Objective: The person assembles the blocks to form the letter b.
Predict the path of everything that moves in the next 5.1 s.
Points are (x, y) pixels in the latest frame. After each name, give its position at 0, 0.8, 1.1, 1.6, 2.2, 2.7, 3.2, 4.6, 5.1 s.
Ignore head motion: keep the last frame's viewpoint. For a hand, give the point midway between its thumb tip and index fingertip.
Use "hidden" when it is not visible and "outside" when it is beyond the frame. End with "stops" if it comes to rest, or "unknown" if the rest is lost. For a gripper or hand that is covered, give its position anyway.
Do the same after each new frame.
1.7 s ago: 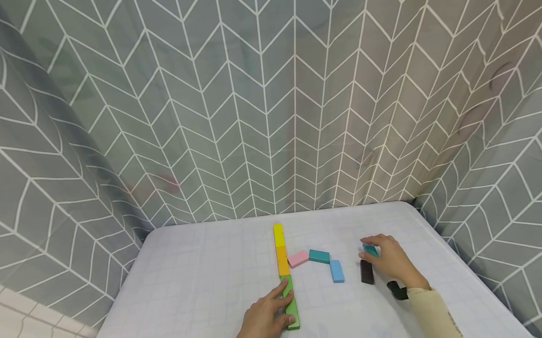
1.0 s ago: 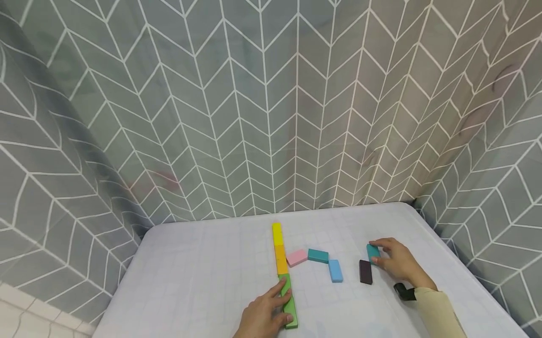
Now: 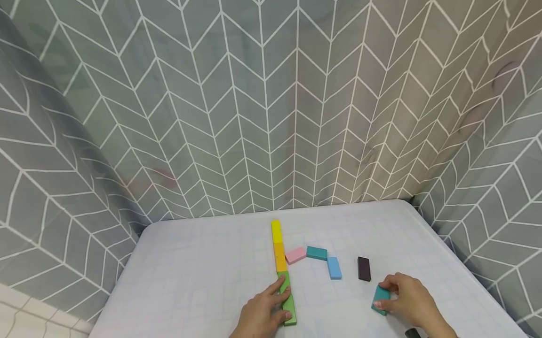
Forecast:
teal block: (381, 300) (333, 303) (322, 299) (310, 301) (308, 305) stops
dark brown block: (364, 269) (364, 269) (364, 269) (364, 269) (364, 269) (364, 269) (364, 269) (355, 291) (340, 295)
right hand: (376, 299) (330, 304) (320, 301) (309, 305) (306, 308) (346, 265) (366, 262) (360, 295) (344, 300)

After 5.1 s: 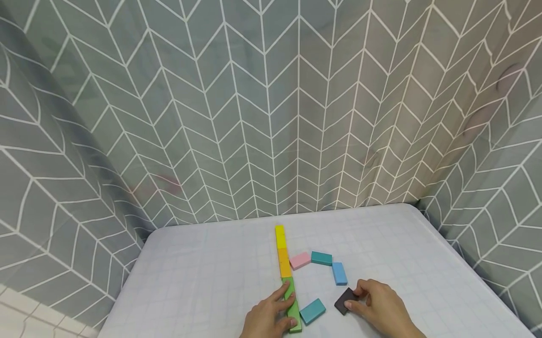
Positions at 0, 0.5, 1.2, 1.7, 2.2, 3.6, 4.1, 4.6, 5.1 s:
dark brown block: (346, 300) (336, 298) stops
right hand: (350, 306) (341, 303) (335, 300) (320, 311) (320, 315) (334, 282) (339, 279) stops

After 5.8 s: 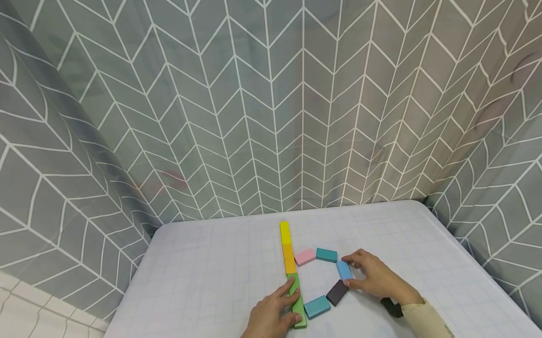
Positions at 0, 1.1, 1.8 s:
right hand: (342, 276) (350, 261) unknown

